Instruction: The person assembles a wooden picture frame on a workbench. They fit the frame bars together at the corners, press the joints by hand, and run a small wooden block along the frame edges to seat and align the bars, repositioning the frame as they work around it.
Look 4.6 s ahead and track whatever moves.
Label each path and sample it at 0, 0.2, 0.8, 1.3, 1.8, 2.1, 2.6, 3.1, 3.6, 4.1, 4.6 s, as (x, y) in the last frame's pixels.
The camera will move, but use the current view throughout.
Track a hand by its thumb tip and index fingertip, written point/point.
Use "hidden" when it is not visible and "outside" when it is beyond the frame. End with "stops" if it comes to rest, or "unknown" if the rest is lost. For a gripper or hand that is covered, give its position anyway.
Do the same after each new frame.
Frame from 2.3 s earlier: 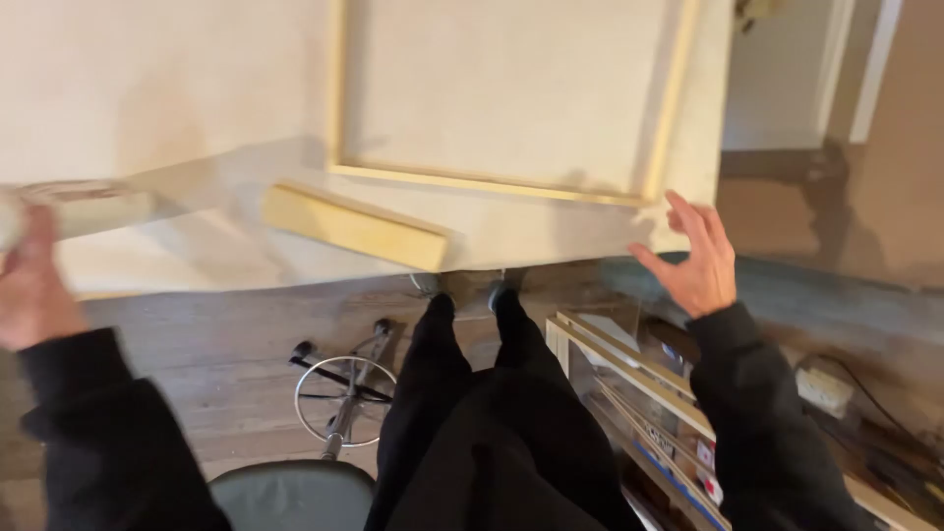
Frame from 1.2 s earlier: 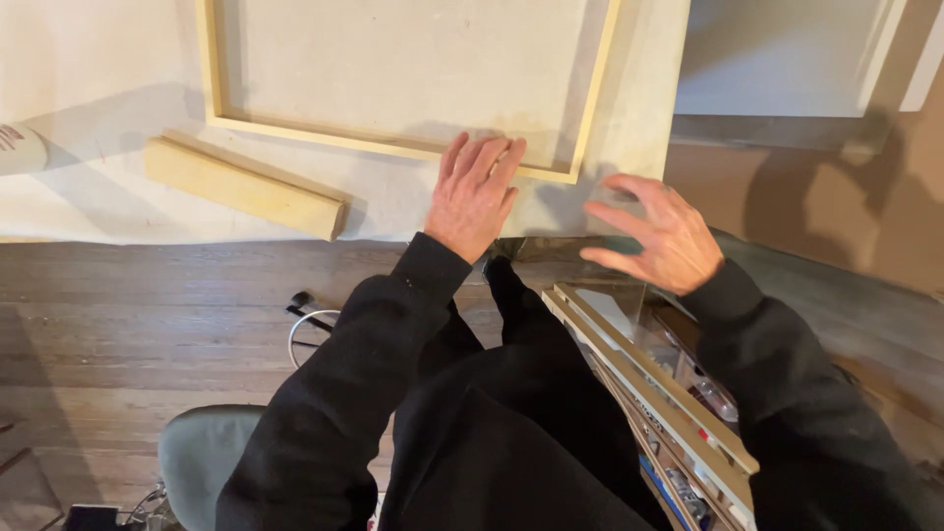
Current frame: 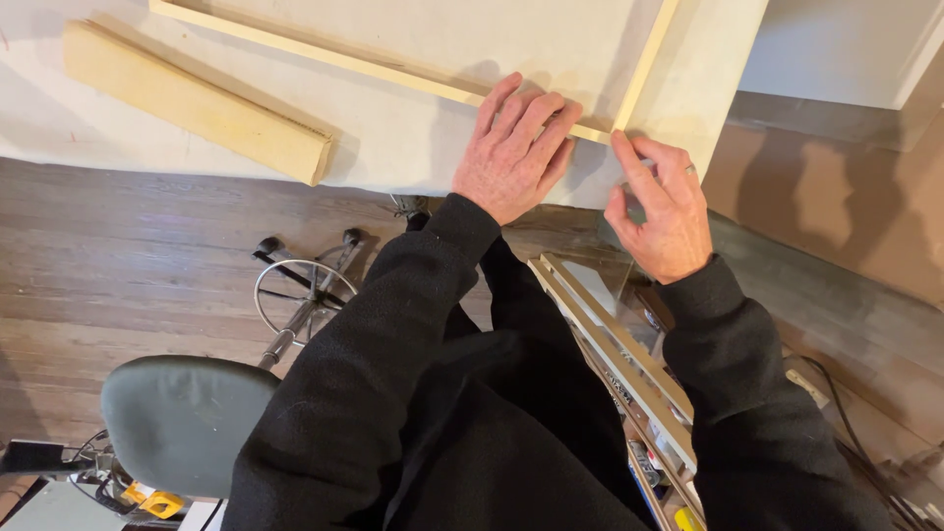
light wooden picture frame: (420, 22) (422, 26) (414, 22) (420, 20) outside outside hidden hidden hidden hidden hidden
left hand: (568, 141)/(574, 103) (568, 142)/(574, 104) (566, 142)/(573, 106) (563, 142)/(572, 110) (568, 139)/(591, 129) (736, 236)/(748, 207) unknown
right hand: (621, 191)/(616, 134) (625, 188)/(616, 135) (623, 202)/(638, 144) (619, 198)/(619, 156) (686, 259)/(701, 219) (776, 347)/(807, 305) unknown

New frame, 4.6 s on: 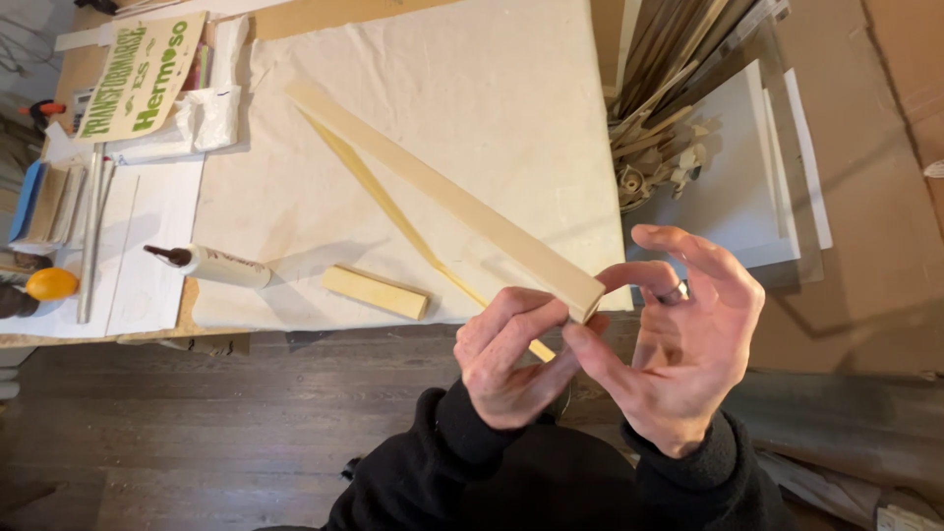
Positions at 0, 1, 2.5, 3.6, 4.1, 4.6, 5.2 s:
light wooden picture frame: (443, 224) (315, 302) outside outside outside outside (123, 527)
left hand: (596, 333)/(572, 301) (305, 302)/(291, 239) outside (233, 456)/(171, 514) (237, 457)/(170, 505) (245, 457)/(177, 495) (251, 451)/(180, 500)
right hand: (575, 335)/(696, 257) (546, 392)/(621, 303) (278, 409)/(224, 383) (319, 447)/(234, 422) (301, 417)/(258, 399) (333, 428)/(294, 431) (328, 436)/(263, 399)

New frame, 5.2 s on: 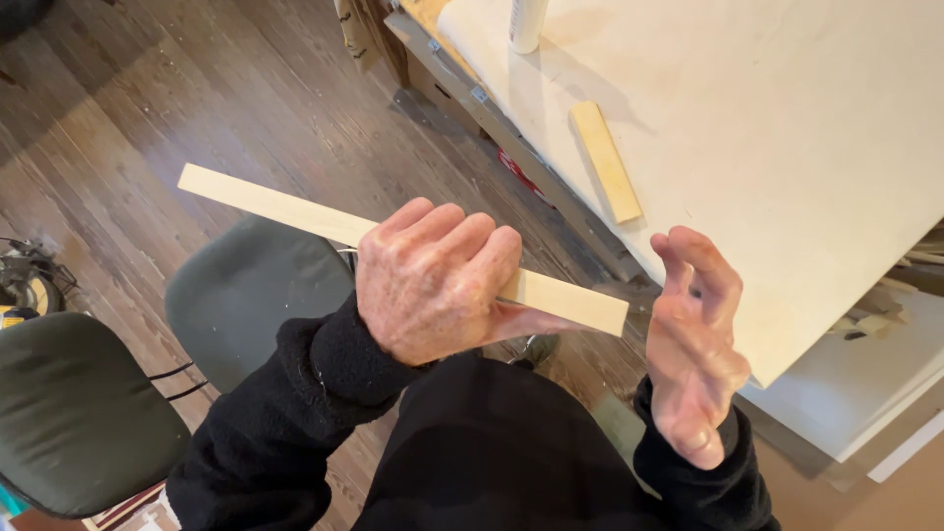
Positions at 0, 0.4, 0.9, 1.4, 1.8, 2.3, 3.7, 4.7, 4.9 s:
light wooden picture frame: (403, 248) (409, 249) (410, 255) (373, 254) (362, 291) (472, 291) (423, 204) (426, 198) (432, 206)
left hand: (578, 326)/(471, 286) (577, 330)/(477, 281) (573, 342)/(476, 288) (454, 291)/(374, 262) (52, 206)/(137, 211) (280, 230)/(294, 201) (608, 357)/(612, 333) (613, 366)/(621, 345) (619, 367)/(624, 339)
right hand: (698, 434)/(663, 312) (654, 434)/(630, 336) (709, 461)/(629, 332) (727, 419)/(764, 345) (611, 384)/(775, 347) (639, 378)/(814, 330) (607, 489)/(669, 354) outside/(640, 365) outside/(664, 385)

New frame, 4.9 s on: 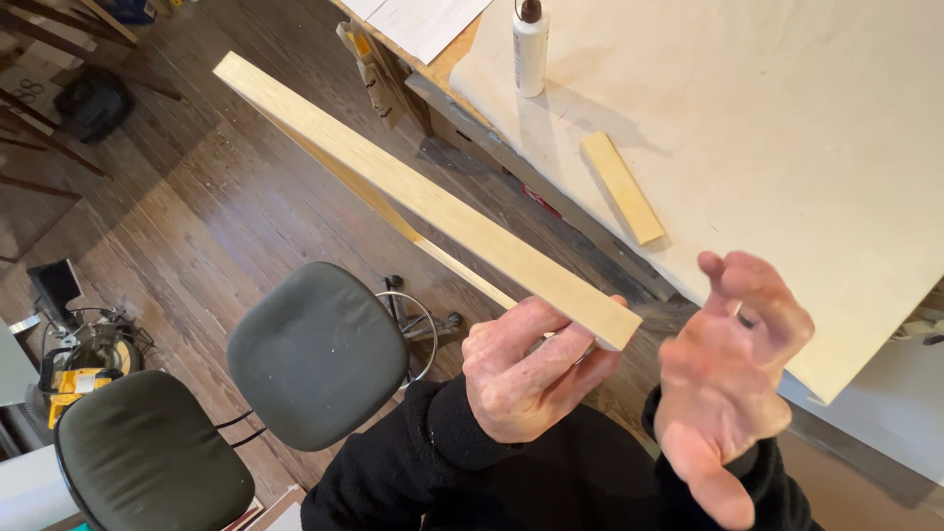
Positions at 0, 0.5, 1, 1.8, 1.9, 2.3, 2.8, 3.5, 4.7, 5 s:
light wooden picture frame: (425, 217) (433, 217) (433, 215) (470, 227) (466, 224) (451, 215) (444, 211) (446, 211) (456, 248) (451, 280)
left hand: (617, 341)/(612, 311) (621, 339)/(621, 311) (625, 343)/(623, 320) (613, 315)/(590, 293) (612, 318)/(592, 293) (615, 317)/(597, 298) (618, 318)/(606, 290) (618, 321)/(605, 296) (610, 335)/(615, 312) (558, 346)/(545, 329)
right hand: (740, 528)/(662, 352) (669, 480)/(664, 320) (746, 518)/(659, 319) (660, 469)/(630, 293) (638, 461)/(622, 290) (673, 478)/(644, 302) (695, 497)/(639, 315) (669, 478)/(639, 317) (496, 332)/(560, 203) (590, 326)/(676, 240)

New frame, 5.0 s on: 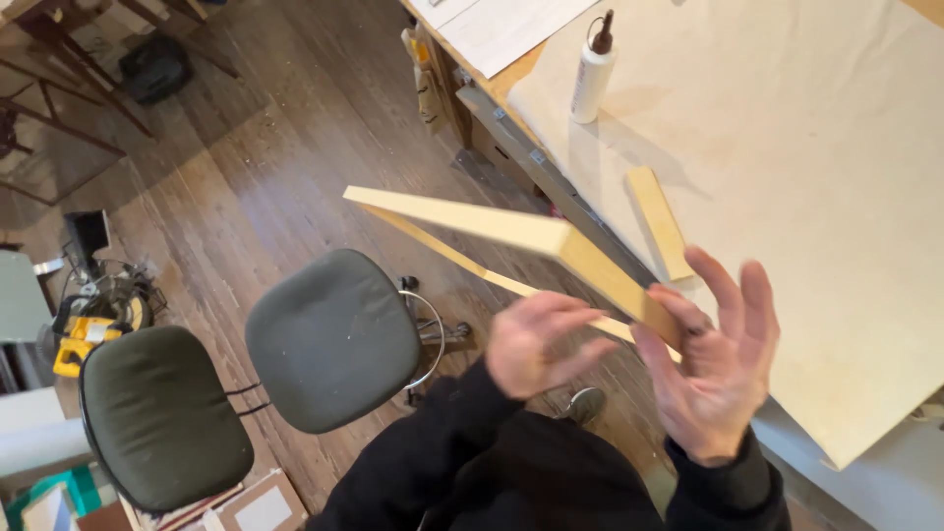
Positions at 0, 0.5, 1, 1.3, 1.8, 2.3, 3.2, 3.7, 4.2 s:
light wooden picture frame: (516, 258) (517, 249) (535, 274) (550, 332) (550, 389) (791, 368) (910, 345) (857, 307) (911, 301)
left hand: (601, 347)/(593, 326) (703, 351)/(681, 271) (692, 379)/(690, 308) (610, 374)/(616, 316) (620, 470)/(644, 412) outside (751, 337)/(732, 283) (727, 325)/(707, 277) (733, 314)/(716, 293)
right hand: (641, 330)/(751, 261) (688, 375)/(801, 316) (697, 412)/(799, 349) (705, 460)/(765, 395) outside outside (931, 518)/outside (865, 454)/outside (871, 480)/outside

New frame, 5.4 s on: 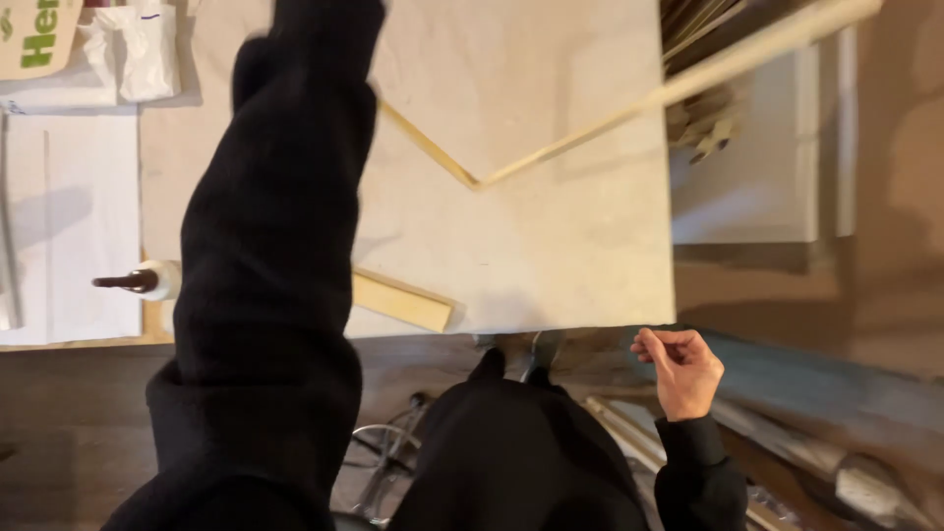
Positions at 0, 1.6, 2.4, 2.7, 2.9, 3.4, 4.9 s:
light wooden picture frame: (568, 66) (586, 185) (558, 202) (555, 201) (557, 207) (557, 201) (550, 191)
small yellow wooden block: (395, 299) (536, 345) (642, 270) (642, 278) (670, 273) (677, 279) (643, 293)
left hand: (375, 53)/(379, 44) (584, 164)/(584, 148) (595, 311)/(602, 273) stops
right hand: (647, 331)/(652, 334) (586, 378)/(576, 347) (656, 317)/(656, 289) (650, 323)/(655, 296) (657, 317)/(662, 287) (662, 315)/(668, 291) (651, 326)/(656, 299)

